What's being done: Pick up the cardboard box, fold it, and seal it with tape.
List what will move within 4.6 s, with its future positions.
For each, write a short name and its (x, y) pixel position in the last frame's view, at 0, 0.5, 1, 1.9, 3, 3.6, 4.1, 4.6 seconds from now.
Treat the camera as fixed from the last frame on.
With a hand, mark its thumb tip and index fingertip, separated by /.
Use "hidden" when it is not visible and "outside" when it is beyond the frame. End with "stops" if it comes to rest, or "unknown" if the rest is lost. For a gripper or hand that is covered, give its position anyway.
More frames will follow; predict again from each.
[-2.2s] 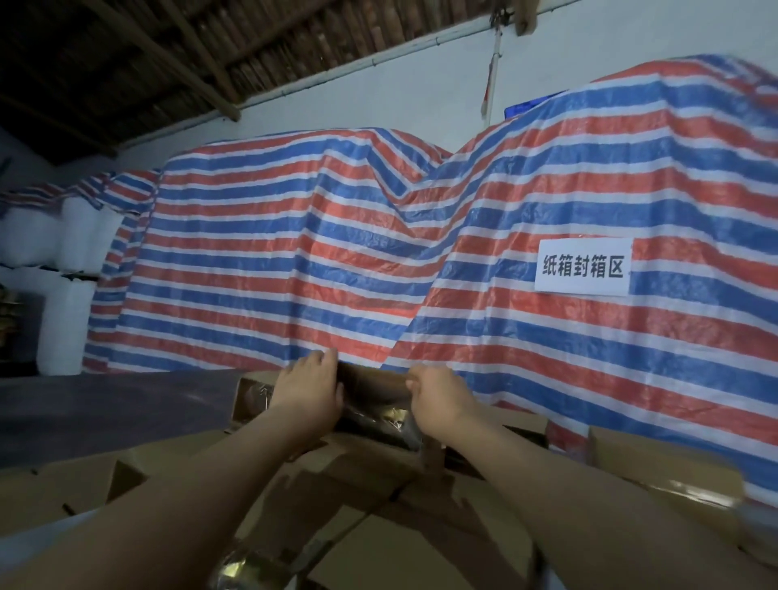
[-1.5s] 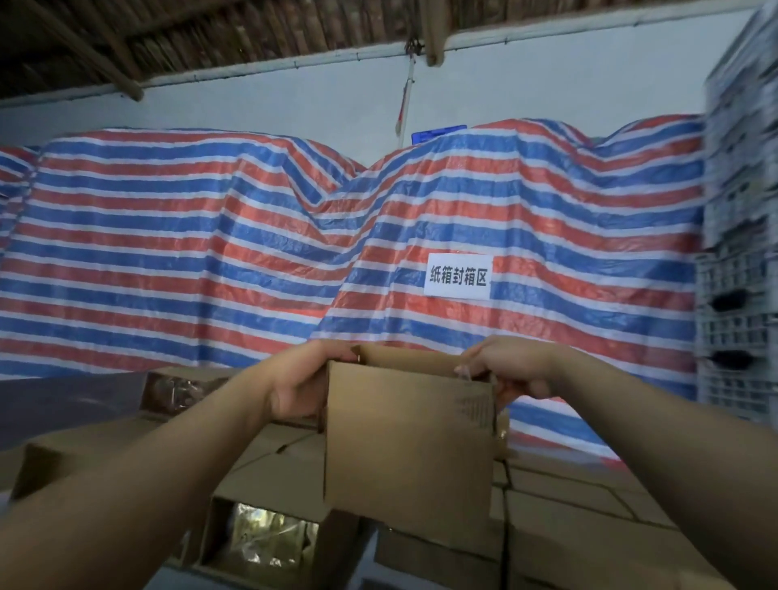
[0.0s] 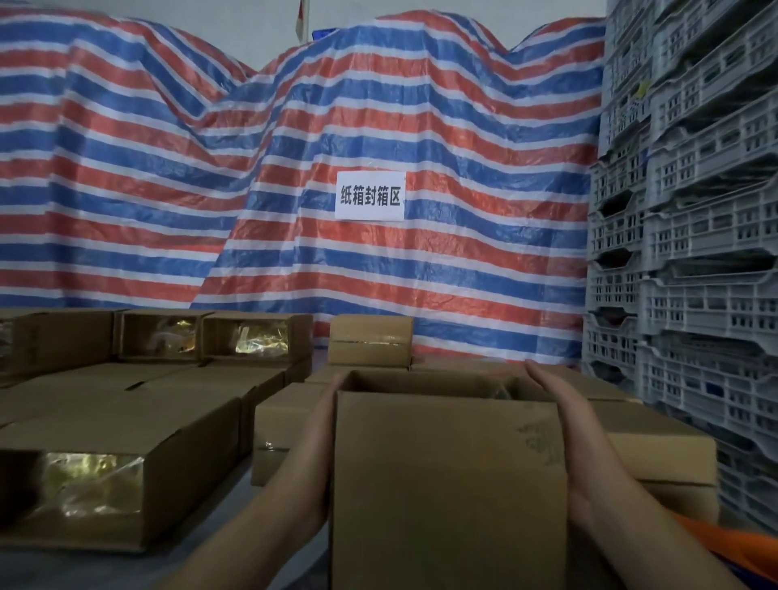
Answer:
brown cardboard box with printed mark: hidden hidden (452, 471) (446, 473) (445, 499) (443, 503) (444, 504) (443, 509)

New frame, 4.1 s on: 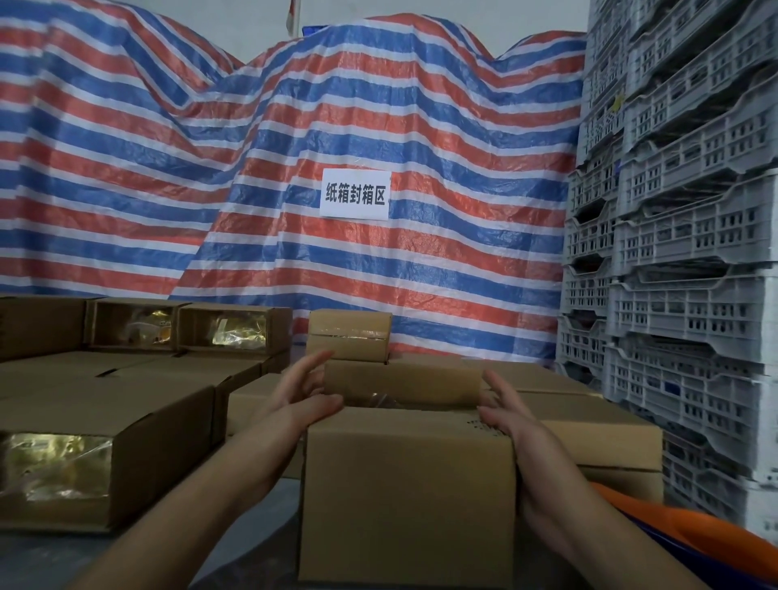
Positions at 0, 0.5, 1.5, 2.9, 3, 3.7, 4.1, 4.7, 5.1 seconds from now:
brown cardboard box with printed mark: (407, 484) (407, 491) (415, 505) (415, 511) (413, 509) (398, 495) stops
orange and blue tape dispenser: (693, 538) (693, 538) (693, 538) (624, 536) (621, 534) (483, 336) (453, 356) stops
left hand: (342, 403)/(342, 348) (341, 396)/(349, 403) (478, 454)/(452, 393) (485, 451)/(447, 396) (486, 441)/(447, 394) (383, 322)/(423, 388) (373, 338)/(387, 350) (362, 359)/(373, 356) (319, 361)/(330, 353)
right hand: (471, 407)/(474, 362) (473, 407)/(455, 404) (472, 408)/(457, 405) (585, 501)/(645, 539) (582, 507)/(647, 537) (456, 261)/(464, 323) (404, 284)/(426, 334) (408, 289)/(424, 334) (400, 301)/(423, 344)

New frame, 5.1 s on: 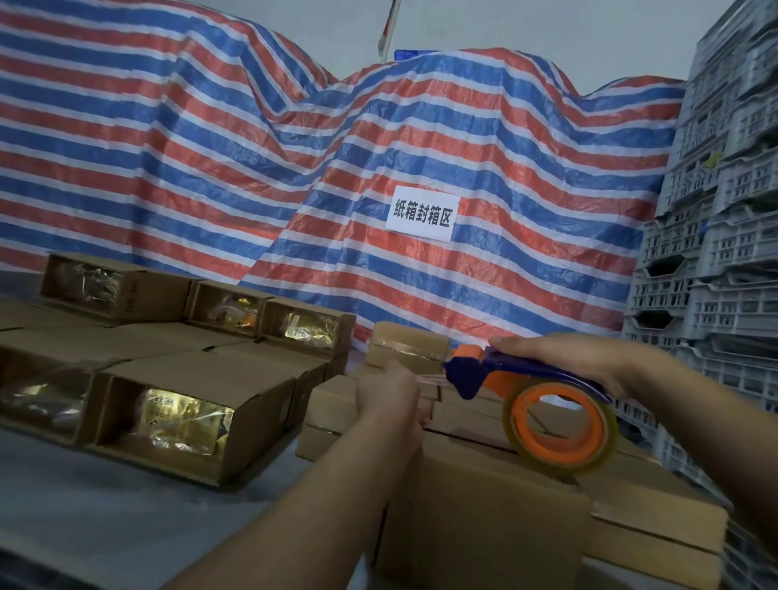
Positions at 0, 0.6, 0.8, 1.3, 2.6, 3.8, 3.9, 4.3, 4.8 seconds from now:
brown cardboard box with printed mark: (484, 517) (484, 517) (484, 517) (483, 509) (487, 516) (498, 536) (497, 540) (500, 541) (510, 536)
orange and blue tape dispenser: (537, 406) (522, 413) (514, 414) (512, 415) (513, 415) (625, 457) (626, 459) (726, 457) (711, 494)
left hand: (404, 379)/(414, 373) (382, 400)/(379, 410) (377, 413)/(376, 423) (388, 431)/(384, 447) (416, 416)/(410, 445) (518, 471)/(483, 455) (512, 477)/(474, 457) (514, 474)/(477, 452) (603, 503)/(561, 447)
right hand: (490, 341)/(500, 381) (459, 361)/(477, 386) (448, 368)/(471, 387) (446, 368)/(468, 388) (445, 366)/(468, 388) (541, 406)/(558, 418) (546, 412)/(563, 424) (611, 407)/(654, 435) (602, 443)/(621, 453)

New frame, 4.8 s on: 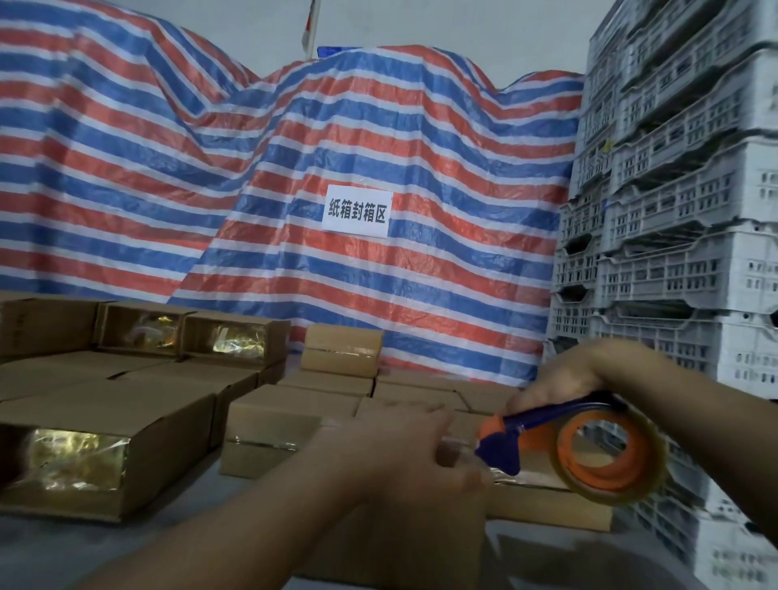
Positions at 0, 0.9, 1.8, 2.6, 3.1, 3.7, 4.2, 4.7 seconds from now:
brown cardboard box with printed mark: (399, 517) (395, 511) (392, 515) (393, 514) (395, 493) (392, 510) (387, 516) (397, 461)
orange and blue tape dispenser: (577, 446) (559, 454) (554, 540) (626, 566) stops
left hand: (486, 471)/(461, 425) (494, 493)/(487, 436) (494, 494)/(483, 435) (493, 501)/(463, 439) (369, 384)/(364, 366) (332, 447)/(333, 437) (325, 446)/(331, 442) (338, 383)/(339, 410)
right hand: (499, 415)/(521, 421) (488, 430)/(543, 415) (528, 526)/(573, 526) (465, 384)/(431, 390) (477, 402)/(435, 398) (476, 419)/(440, 418) (470, 430)/(458, 467) (466, 405)/(452, 399)

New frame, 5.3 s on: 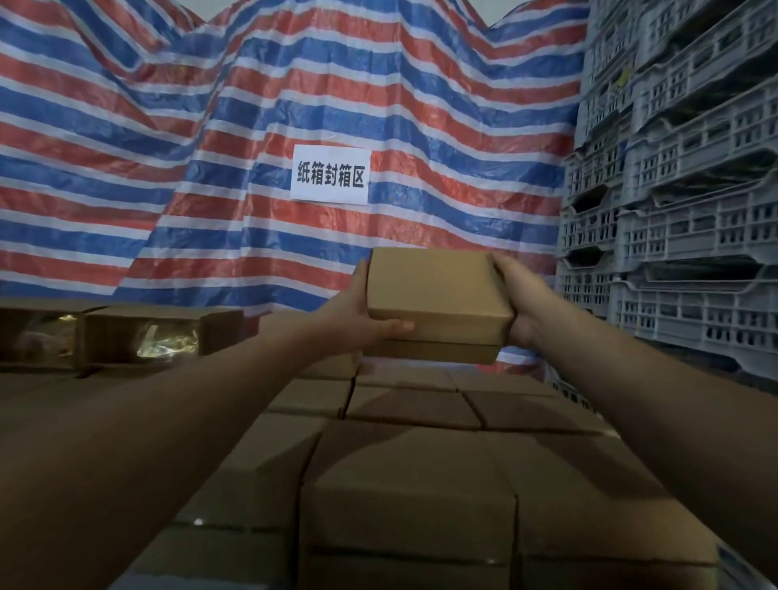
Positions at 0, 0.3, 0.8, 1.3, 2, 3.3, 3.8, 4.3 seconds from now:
brown cardboard box with printed mark: (435, 304) (428, 320) (411, 347) (408, 352) (411, 333) stops
left hand: (414, 324)/(379, 254) (412, 317)/(392, 284) (396, 336)/(369, 318) (392, 330)/(367, 316) (214, 245)/(189, 270) outside outside outside
right hand: (483, 256)/(467, 275) (464, 292)/(452, 303) (436, 321)/(434, 337) (451, 320)/(452, 338) (323, 234)/(325, 250) outside outside outside

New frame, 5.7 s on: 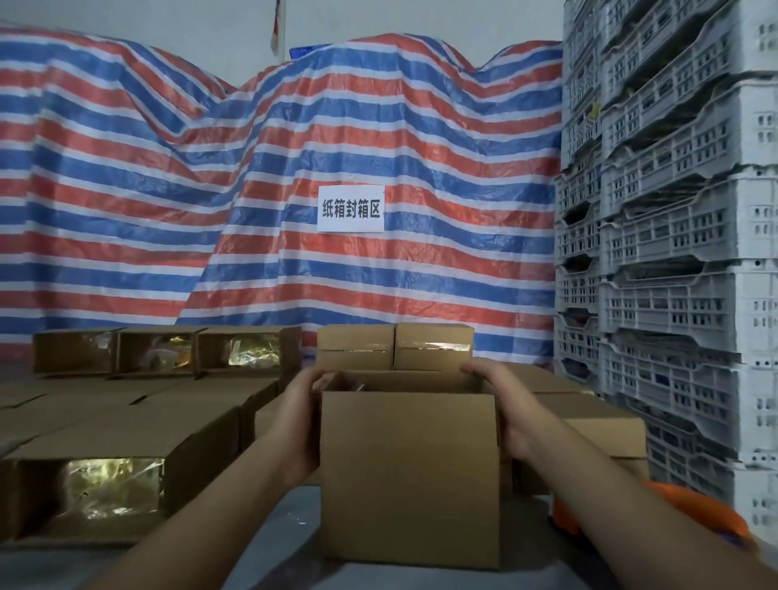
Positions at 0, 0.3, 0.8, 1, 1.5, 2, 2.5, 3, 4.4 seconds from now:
plain brown cardboard box: (410, 468) (411, 456) (410, 479) (410, 480) (411, 477) (410, 477) (409, 479) (410, 481) (419, 492)
left hand: (332, 367)/(364, 382) (339, 389)/(356, 405) (335, 380)/(373, 404) (341, 382)/(373, 412) (347, 404)/(351, 387) (348, 407)/(359, 399) (345, 393)/(362, 401) (350, 407)/(364, 404) (349, 415)/(345, 377)
right hand: (458, 363)/(445, 380) (484, 365)/(445, 395) (492, 367)/(455, 398) (491, 366)/(451, 397) (488, 375)/(455, 404) (485, 370)/(451, 399) (480, 372)/(446, 404) (446, 405)/(447, 422) (454, 417)/(442, 396)

